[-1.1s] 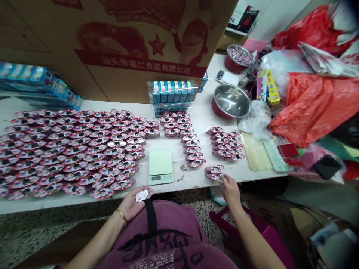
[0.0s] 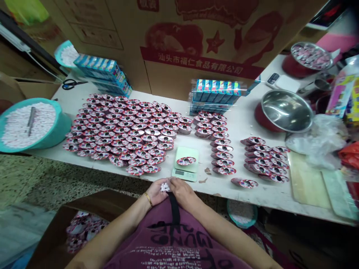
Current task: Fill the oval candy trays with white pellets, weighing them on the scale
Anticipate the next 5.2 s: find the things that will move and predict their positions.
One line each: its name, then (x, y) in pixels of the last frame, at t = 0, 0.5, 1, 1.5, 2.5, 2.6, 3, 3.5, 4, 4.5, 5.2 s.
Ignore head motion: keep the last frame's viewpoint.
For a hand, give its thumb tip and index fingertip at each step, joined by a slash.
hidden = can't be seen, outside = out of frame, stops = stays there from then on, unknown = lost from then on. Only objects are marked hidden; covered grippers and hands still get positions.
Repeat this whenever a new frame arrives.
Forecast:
pink oval candy pouch: (186, 161) (186, 161) (186, 161) (186, 161) (186, 161) (186, 161) (186, 161) (185, 161) (183, 136) stops
pink oval candy pouch: (245, 183) (245, 183) (245, 183) (245, 183) (245, 183) (245, 183) (245, 183) (245, 183) (245, 183) (242, 184) (190, 162)
handful of white pellets: (165, 187) (167, 190) (168, 183) (168, 192) (169, 186) (169, 187) (161, 187) (157, 186) (153, 187) (163, 182) (166, 186)
left hand: (169, 180)/(172, 180) (171, 184)/(174, 184) (170, 177)/(175, 176) (174, 188)/(179, 185) (173, 181)/(177, 181) (172, 180)/(176, 180) (165, 181)/(168, 180) (160, 181)/(163, 179) (155, 181)/(157, 178) (167, 178)/(169, 176) (170, 178)/(173, 179)
right hand: (173, 189)/(168, 182) (175, 192)/(170, 189) (188, 162)/(185, 160) (176, 194)/(172, 190) (187, 171)/(183, 171) (189, 165)/(185, 164) (203, 171)/(203, 162) (191, 166)/(188, 155) (189, 141)/(189, 133) (248, 190)/(243, 181) (173, 187)/(169, 179)

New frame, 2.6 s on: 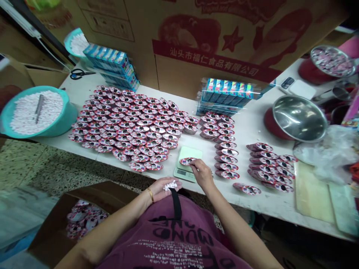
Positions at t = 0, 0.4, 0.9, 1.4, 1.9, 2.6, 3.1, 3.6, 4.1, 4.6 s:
pink oval candy pouch: (188, 161) (188, 161) (189, 161) (188, 135) stops
pink oval candy pouch: (247, 189) (247, 189) (247, 189) (247, 189) (244, 189) (194, 163) (194, 163) (192, 162) (186, 168) (188, 168)
handful of white pellets: (171, 186) (163, 186) (159, 184) (154, 184) (165, 181) (168, 185) (169, 191) (169, 188) (171, 181) hidden
left hand: (174, 180)/(178, 180) (167, 180)/(170, 179) (162, 179)/(165, 178) (157, 178)/(159, 176) (169, 177)/(171, 175) (173, 177)/(175, 179) (174, 186)/(178, 185) (173, 178)/(175, 183) (178, 170)/(179, 175) (186, 170)/(181, 176)
right hand: (193, 166)/(189, 165) (206, 173)/(207, 165) (194, 167)/(192, 155) (194, 142)/(195, 133) (250, 196)/(246, 187) (175, 187)/(172, 179) (177, 192)/(174, 190) (190, 174)/(190, 163) (189, 166)/(190, 159) (192, 165)/(192, 158)

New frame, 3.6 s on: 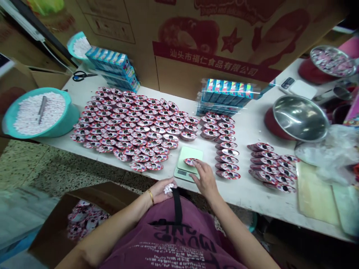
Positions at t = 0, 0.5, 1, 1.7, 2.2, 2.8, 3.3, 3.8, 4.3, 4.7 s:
pink oval candy pouch: (192, 162) (186, 168) (188, 168) (185, 165) (193, 158) stops
handful of white pellets: (169, 188) (171, 181) hidden hidden (171, 179) (161, 189) (164, 182) (168, 181) (173, 180) (162, 182)
left hand: (173, 178)/(175, 183) (178, 170)/(179, 175) (186, 170)/(181, 176) (182, 167)/(178, 172) (177, 169)/(179, 170) (165, 181)/(168, 183) (168, 176)/(171, 175) (184, 185)/(186, 185) (177, 173)/(180, 173) (167, 175)/(169, 174)
right hand: (190, 174)/(190, 162) (190, 166)/(190, 159) (192, 165)/(192, 158) (201, 162)/(192, 163) (196, 163)/(194, 164) (181, 191)/(176, 190) (203, 174)/(201, 168) (183, 186)/(176, 182) (197, 165)/(193, 161) (210, 174)/(206, 171)

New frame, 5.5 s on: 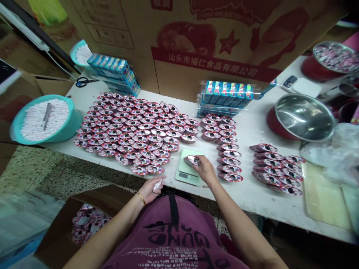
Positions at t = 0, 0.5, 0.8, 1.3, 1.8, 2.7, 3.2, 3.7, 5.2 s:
pink oval candy pouch: (193, 161) (187, 144) stops
pink oval candy pouch: (231, 177) (231, 177) (227, 174) (234, 179) (212, 171) stops
pale green digital scale: (190, 167) (190, 167) (189, 166) (206, 172) stops
handful of white pellets: (158, 186) (155, 184) (162, 184) (174, 184) (186, 185) (190, 202) (193, 188) (193, 203) (189, 197)
left hand: (162, 179)/(165, 177) (160, 177)/(163, 175) (175, 166)/(176, 164) (195, 171)/(196, 169) (188, 178)/(194, 178) (195, 194)/(198, 195) (196, 182)/(200, 180) (199, 197)/(205, 196) (192, 188)/(195, 191)
right hand: (193, 165)/(193, 157) (192, 149)/(190, 140) (229, 175)/(229, 169) (243, 189)/(241, 179) (213, 184)/(212, 173) (199, 202)/(197, 201) (217, 176)/(212, 172) (204, 204)/(201, 203) (223, 178)/(219, 176)

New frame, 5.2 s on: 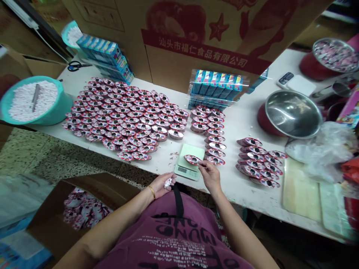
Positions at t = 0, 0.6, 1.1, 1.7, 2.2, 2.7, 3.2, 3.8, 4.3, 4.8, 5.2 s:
pink oval candy pouch: (193, 160) (193, 160) (193, 160) (192, 159) (169, 140) stops
pink oval candy pouch: (215, 160) (215, 160) (215, 160) (215, 160) (215, 160) (213, 161) (191, 159) stops
handful of white pellets: (168, 182) (170, 189) (172, 190) (170, 189) (155, 180) (160, 176) (169, 173) (163, 185) (165, 182) (161, 181) (157, 182)
left hand: (172, 174)/(175, 177) (176, 176)/(179, 185) (180, 181)/(179, 186) (177, 182)/(180, 182) (159, 174)/(161, 174) (163, 170)/(165, 170) (170, 167)/(175, 167) (167, 177)/(171, 178) (168, 174)/(174, 175) (164, 176)/(170, 174) (160, 177)/(166, 174)
right hand: (201, 166)/(199, 164) (176, 189)/(171, 186) (181, 190)/(177, 189) (190, 175)/(189, 164) (174, 144)/(171, 136) (219, 167)/(217, 165) (185, 169)/(183, 164) (173, 185)/(170, 184) (193, 161)/(189, 158) (207, 169)/(208, 162) (193, 165)/(195, 153)

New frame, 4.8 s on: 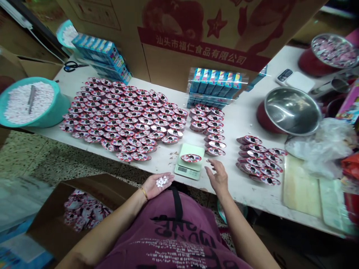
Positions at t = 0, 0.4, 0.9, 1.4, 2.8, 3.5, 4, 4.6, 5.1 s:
pink oval candy pouch: (191, 158) (190, 158) (191, 158) (191, 158) (188, 157) (163, 146) stops
pink oval candy pouch: (215, 152) (215, 152) (215, 152) (215, 152) (215, 152) (214, 151) (190, 159) stops
handful of white pellets: (162, 182) (157, 182) (171, 181) (164, 181) (162, 186) (153, 180) (164, 177) (162, 189) (164, 188)
left hand: (164, 176)/(170, 174) (160, 177)/(166, 174) (174, 172)/(179, 172) (167, 176)/(174, 173) (167, 183)/(171, 179) (158, 174)/(161, 171) (164, 170)/(171, 171) (166, 177)/(170, 182) (169, 177)/(173, 180)
right hand: (208, 168)/(208, 161) (193, 165)/(195, 152) (180, 179)/(176, 178) (206, 170)/(202, 166) (191, 161)/(189, 153) (217, 157)/(216, 154) (196, 165)/(194, 165) (169, 189)/(164, 187) (171, 187)/(167, 186)

